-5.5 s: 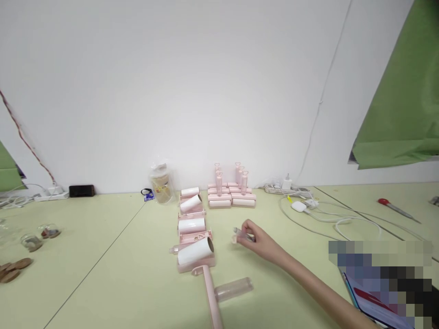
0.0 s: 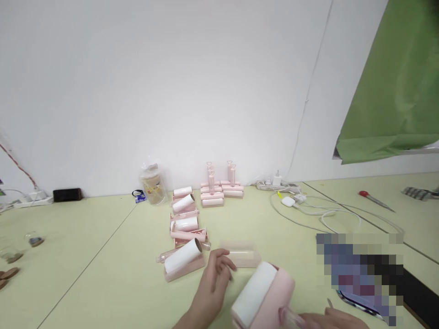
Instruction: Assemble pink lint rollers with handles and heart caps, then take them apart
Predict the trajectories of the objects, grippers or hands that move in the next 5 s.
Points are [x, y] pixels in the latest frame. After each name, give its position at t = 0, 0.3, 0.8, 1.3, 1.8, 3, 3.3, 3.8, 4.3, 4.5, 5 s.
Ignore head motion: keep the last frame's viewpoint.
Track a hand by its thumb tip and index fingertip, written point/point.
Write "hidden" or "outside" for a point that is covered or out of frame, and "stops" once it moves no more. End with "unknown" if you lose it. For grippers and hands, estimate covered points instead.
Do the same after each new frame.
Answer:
clear-handled screwdriver: hidden [330, 317] [306, 312] [320, 315] [335, 318] [283, 253] [285, 269] [284, 269] [283, 270] [285, 262] [283, 221]
pink roller frame: hidden [243, 302] [252, 317] [247, 314] [259, 294] [267, 251] [269, 242] stops
white lint roll: hidden [227, 300] [236, 308] [234, 305] [242, 289] [234, 254] [232, 254] [233, 254] [233, 254] [231, 253] [244, 235]
clear roller handle: hidden hidden outside [273, 318] [286, 299] [305, 267] stops
left hand: [229, 266]/[233, 258] [249, 305]/[244, 284] [258, 311]/[250, 295] [253, 316]/[245, 294] [259, 274]/[246, 264] [241, 256]/[233, 248] [241, 258]/[233, 249] [242, 257]/[234, 250] [239, 257]/[232, 243] [237, 255]/[229, 234] [251, 239]/[247, 225]

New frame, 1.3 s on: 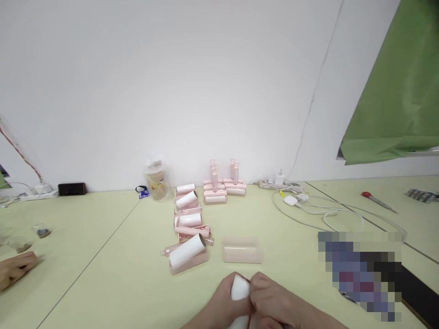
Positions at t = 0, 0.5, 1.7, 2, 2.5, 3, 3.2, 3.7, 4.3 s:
clear-handled screwdriver: [325, 309] [340, 312] [288, 250] [290, 265] [289, 265] [288, 266] [290, 259] [289, 219] hidden
pink roller frame: [252, 306] [264, 288] [273, 248] [274, 239] stops
white lint roll: [239, 298] [247, 283] [239, 250] [237, 250] [237, 249] [237, 250] [236, 249] [248, 231] [248, 217]
clear roller handle: [280, 309] [293, 292] [313, 262] [313, 262] [313, 262] [313, 262] [313, 262] [313, 262] hidden
left hand: [258, 309]/[249, 289] [263, 269]/[250, 259] [246, 252]/[238, 244] [246, 254]/[237, 245] [247, 253]/[238, 246] [244, 253]/[236, 239] [242, 251]/[233, 231] [256, 236]/[252, 222] [258, 217]/[250, 208]
right hand: outside [298, 286]/[287, 282] [262, 243]/[257, 245] [260, 254]/[257, 259] [263, 252]/[257, 259] [260, 252]/[256, 258] [264, 246]/[261, 250] [266, 208]/[263, 221] [249, 232]/[249, 205]

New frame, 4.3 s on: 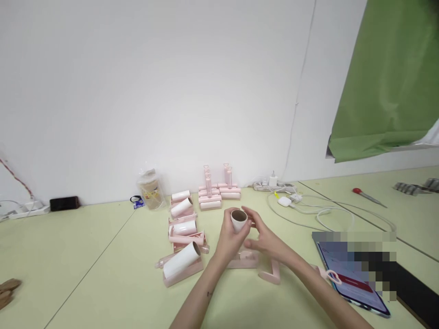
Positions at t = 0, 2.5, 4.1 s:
clear-handled screwdriver: hidden [284, 283] [256, 222]
pink roller frame: [274, 268] [211, 302] [206, 279]
white lint roll: [239, 222] [217, 218] [217, 218]
clear roller handle: hidden [243, 293] [242, 284]
pink heart cap: [330, 275] [267, 281] [249, 237]
left hand: [249, 221]/[241, 212] [226, 300]/[229, 298] [247, 298]/[241, 290]
right hand: [240, 238]/[241, 209] [270, 282]/[264, 286] [252, 219]/[247, 227]

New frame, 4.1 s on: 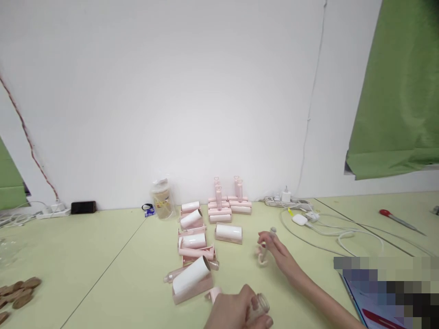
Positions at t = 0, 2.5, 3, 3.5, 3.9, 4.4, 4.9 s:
clear-handled screwdriver: [270, 239] [273, 312] [252, 279] [240, 259] [234, 248] [250, 227] [269, 203]
pink roller frame: [217, 297] [267, 303] [247, 276] [236, 261] [230, 253] [225, 229] [225, 229]
clear roller handle: [255, 307] [243, 327] outside outside [262, 283] hidden hidden
pink heart cap: [262, 255] [251, 241] stops
pink roller frame: [220, 212] [220, 212] [220, 212] [220, 212] [220, 212] [219, 212] [247, 215]
white lint roll: [220, 218] [220, 218] [220, 218] [220, 218] [220, 218] [218, 218] [247, 225]
translucent roller cover: [220, 220] [220, 220] [220, 220] [220, 220] [220, 220] [218, 220] [247, 228]
clear roller handle with heart cap: [219, 196] [219, 196] [219, 196] [219, 196] [219, 196] [219, 196] [267, 192]
left hand: [261, 325]/[255, 315] outside/[252, 306] unknown
right hand: [266, 236]/[260, 244] outside/[262, 312] unknown

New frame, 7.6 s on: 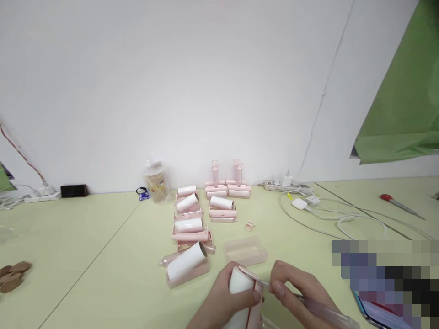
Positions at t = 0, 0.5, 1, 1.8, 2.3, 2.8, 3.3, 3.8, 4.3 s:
clear-handled screwdriver: [316, 306] [298, 307] [304, 287] [313, 264] [268, 243] [275, 234] [306, 212] [293, 221] [282, 228]
pink roller frame: [255, 302] [252, 294] [254, 294] [298, 285] stops
white lint roll: [239, 294] [238, 290] [238, 291] [246, 250] [241, 253] [236, 241] [251, 229] [249, 221] [259, 230]
clear roller handle with heart cap: [270, 324] [288, 312] [303, 302] [326, 296] stops
left hand: [262, 295]/[250, 280] [255, 280]/[246, 270] [252, 276]/[241, 266] [253, 253]/[244, 242] [245, 259]/[241, 245] [242, 245]/[233, 231] [258, 231]/[249, 216] [258, 221]/[247, 208] [265, 242]/[263, 219]
right hand: [270, 286]/[278, 305] [262, 276]/[267, 294] [262, 289]/[241, 275] [285, 250]/[296, 270] [247, 247]/[242, 241] [258, 239]/[259, 237] [277, 195]/[287, 211] [251, 249]/[250, 225] [282, 214]/[277, 217]

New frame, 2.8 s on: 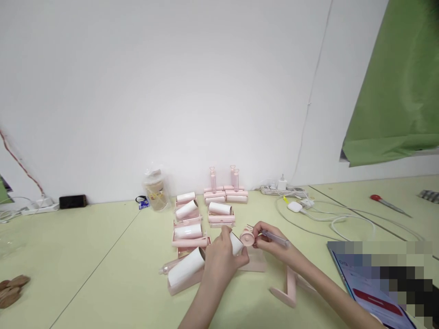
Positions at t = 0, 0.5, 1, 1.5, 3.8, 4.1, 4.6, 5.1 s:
clear-handled screwdriver: [270, 236] [295, 212] [285, 222] [277, 230] [280, 273] [280, 273] [280, 273] [280, 244]
pink roller frame: [290, 281] [290, 281] [290, 281] [290, 281] [210, 296] [238, 246] stops
white lint roll: [235, 244] [248, 232] [245, 224] [255, 232] [230, 226] stops
clear roller handle with heart cap: [309, 287] [309, 287] [309, 287] [309, 287] hidden [258, 232] [247, 278] [239, 284]
left hand: [240, 249]/[232, 235] [255, 233]/[246, 220] [254, 224]/[243, 212] [261, 243]/[259, 222] [240, 296]/[242, 281] [237, 256]/[248, 241] [256, 275]/[260, 279] [251, 272]/[247, 280]
right hand: [255, 241]/[256, 240] [269, 198]/[279, 213] [249, 252]/[247, 229] [276, 216]/[272, 219] unknown

